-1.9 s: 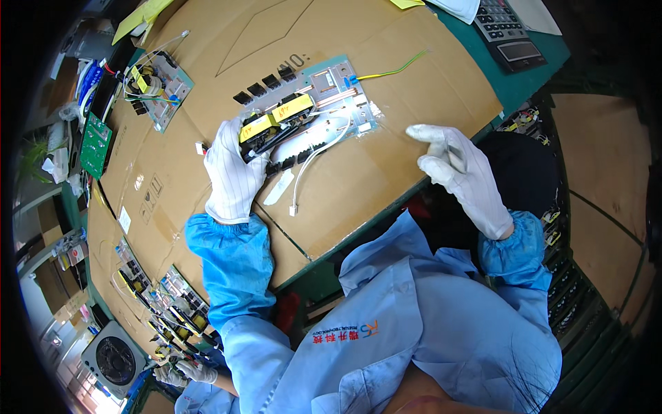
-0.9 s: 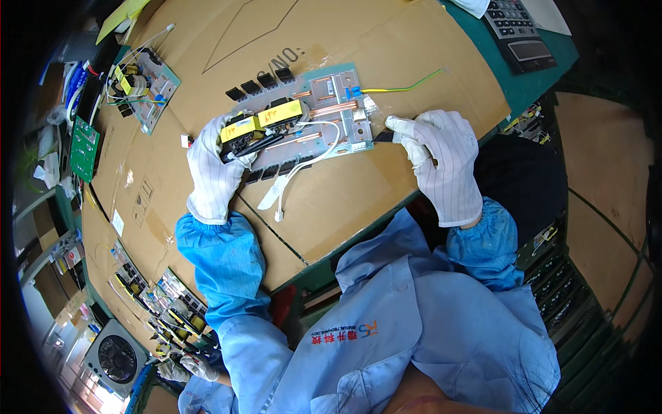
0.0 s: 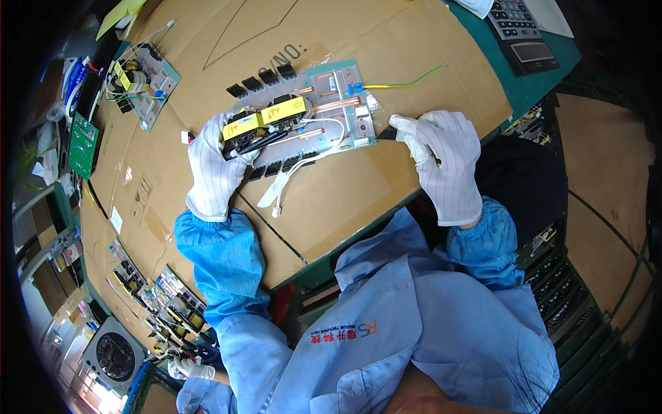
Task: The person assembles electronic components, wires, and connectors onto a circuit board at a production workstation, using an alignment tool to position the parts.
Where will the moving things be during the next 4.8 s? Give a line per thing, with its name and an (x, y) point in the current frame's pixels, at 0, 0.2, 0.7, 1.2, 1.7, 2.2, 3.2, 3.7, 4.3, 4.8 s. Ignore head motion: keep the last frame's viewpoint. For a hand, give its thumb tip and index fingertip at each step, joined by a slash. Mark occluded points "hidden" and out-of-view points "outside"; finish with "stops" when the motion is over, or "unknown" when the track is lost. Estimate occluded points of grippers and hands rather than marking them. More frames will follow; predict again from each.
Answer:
circuit board with yellow transformers and wires: (302, 116) (301, 115) (302, 113) (302, 113) (304, 117) (324, 122) (322, 125) (322, 125) (309, 124) (510, 69)
small flat blade tool with taped grip: (393, 134) (393, 134) (410, 169) (435, 180) (463, 194) (464, 110) (463, 127) (401, 128) (321, 136) hidden
left hand: (256, 143)/(241, 114) (256, 140)/(240, 111) (260, 140)/(242, 112) (260, 138)/(245, 112) (253, 150)/(249, 116) (309, 175)/(265, 96) (154, 143)/(165, 132) (156, 137)/(167, 117) (149, 149)/(152, 122) (157, 131)/(158, 113)
right hand: (412, 140)/(403, 123) (414, 140)/(404, 122) (395, 171)/(398, 136) (419, 225)/(416, 215) (431, 198)/(405, 181) (430, 121)/(415, 98) (425, 133)/(414, 122) (408, 130)/(400, 97) (330, 132)/(300, 102) (493, 17)/outside

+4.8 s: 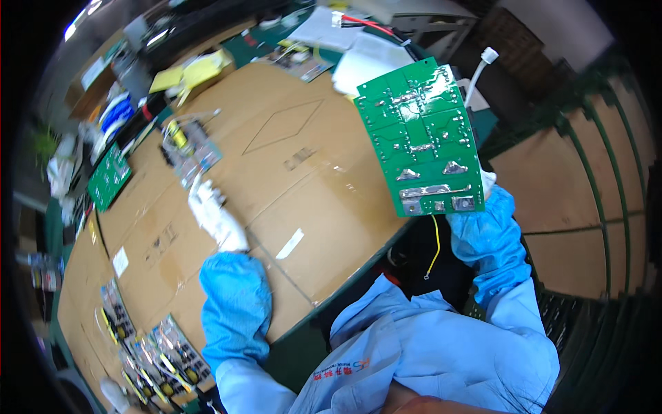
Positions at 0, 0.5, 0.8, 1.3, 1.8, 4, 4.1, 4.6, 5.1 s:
circuit board with yellow transformers and wires: (422, 140) (512, 194) (560, 228) (481, 254) (455, 240) (462, 247) (457, 240) hidden hidden
circuit board with yellow transformers and wires: (189, 151) (189, 151) (189, 151) (189, 151) (189, 151) (189, 151) (189, 151) (189, 148) (244, 180)
left hand: (201, 187)/(199, 177) (199, 188)/(195, 174) (191, 191)/(195, 176) (182, 188)/(175, 184) (188, 184)/(174, 180) (229, 186)/(222, 184) (222, 189)/(213, 186) (188, 144)/(160, 150) (240, 161)/(203, 148)
right hand: (409, 118)/(399, 111) (534, 168)/(523, 154) (571, 238)/(563, 226) (486, 241)/(488, 249) (459, 234)/(464, 241) (461, 254)/(456, 244) (456, 252)/(457, 242) (494, 201)/(489, 196) (491, 152)/(485, 142)

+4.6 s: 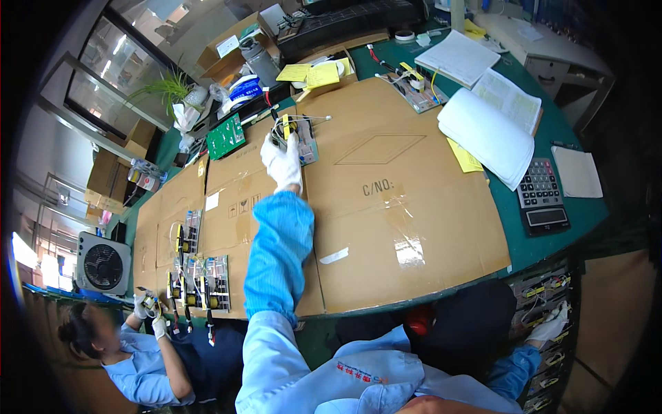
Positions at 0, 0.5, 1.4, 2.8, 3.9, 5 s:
circuit board with yellow transformers and wires: (296, 141) (331, 186) (410, 245) (384, 253) stops
small flat blade tool with taped grip: hidden hidden (402, 263) (419, 287) (434, 259) (438, 253)
left hand: (294, 138)/(270, 135) (330, 170)/(304, 146) (350, 247)/(352, 226) (362, 271)/(365, 252) (346, 253)/(349, 224) (337, 224)/(348, 208)
right hand: (563, 310)/(562, 302) (568, 259)/(569, 244) (410, 252)/(407, 223) (425, 265)/(414, 237) (429, 244)/(425, 231) (431, 241)/(423, 226)

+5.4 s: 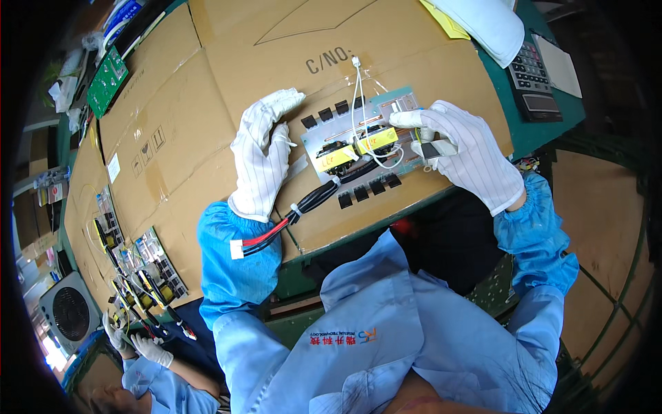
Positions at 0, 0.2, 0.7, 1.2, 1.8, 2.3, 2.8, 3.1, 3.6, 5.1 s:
small flat blade tool with taped grip: (437, 149) (431, 139) hidden hidden (421, 193) (407, 120) (382, 38) (389, 91) (394, 205) (509, 115)
right hand: (427, 154)/(410, 117) (425, 144)/(422, 115) (419, 133)/(429, 126) (428, 121)/(426, 106) (427, 165)/(414, 149) (426, 106)/(413, 77) (351, 69)/(335, 81) (370, 119)/(342, 83) (386, 149)/(338, 136) (478, 107)/(474, 75)

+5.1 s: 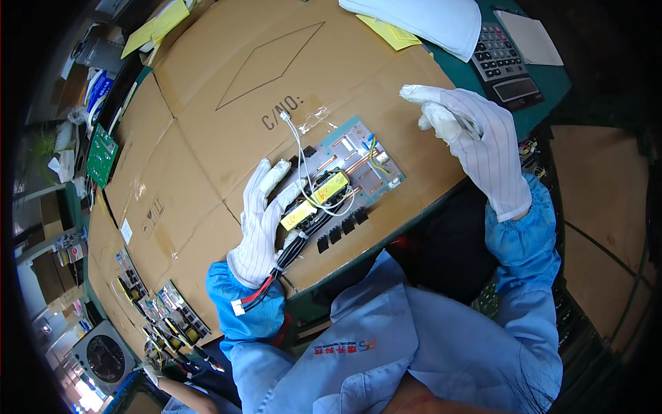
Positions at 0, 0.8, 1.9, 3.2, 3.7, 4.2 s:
circuit board with yellow transformers and wires: (336, 184) (337, 187) (334, 182) (303, 173) (312, 170) (301, 177)
small flat blade tool with taped grip: (468, 126) (464, 134) (423, 128) (376, 116) (373, 111) (328, 137)
left hand: (303, 221)/(299, 180) (317, 218)/(293, 185) (301, 202)/(309, 180) (258, 182)/(278, 166) (262, 176)/(289, 169) (269, 181)/(288, 171)
right hand: (433, 125)/(419, 94) (450, 133)/(419, 97) (409, 134)/(383, 113) (355, 137)/(350, 125) (352, 138)/(360, 133) (337, 150)/(327, 112)

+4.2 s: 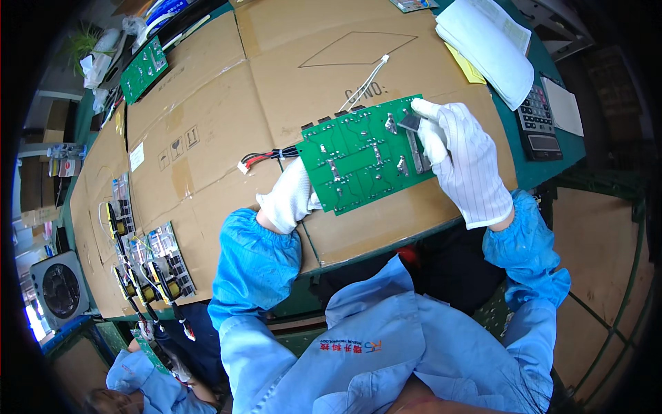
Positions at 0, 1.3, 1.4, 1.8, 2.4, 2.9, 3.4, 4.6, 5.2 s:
small flat blade tool with taped grip: (416, 124) (433, 117) (457, 95) (463, 125) (487, 147) hidden hidden (344, 211) (345, 145)
left hand: (326, 150)/(343, 149) (312, 146)/(334, 146) (313, 147)/(336, 146) (314, 144)/(335, 144) (319, 139)/(340, 137) (325, 141)/(350, 139) (321, 152)/(340, 150) (326, 148)/(348, 147) (330, 156)/(343, 148)
right hand: (420, 137)/(423, 105) (446, 120)/(444, 102) (466, 105)/(465, 88) (479, 145)/(474, 130) (496, 148)/(493, 139) (404, 173)/(369, 154) (365, 177)/(336, 161) (354, 216)/(330, 178) (360, 152)/(350, 120)

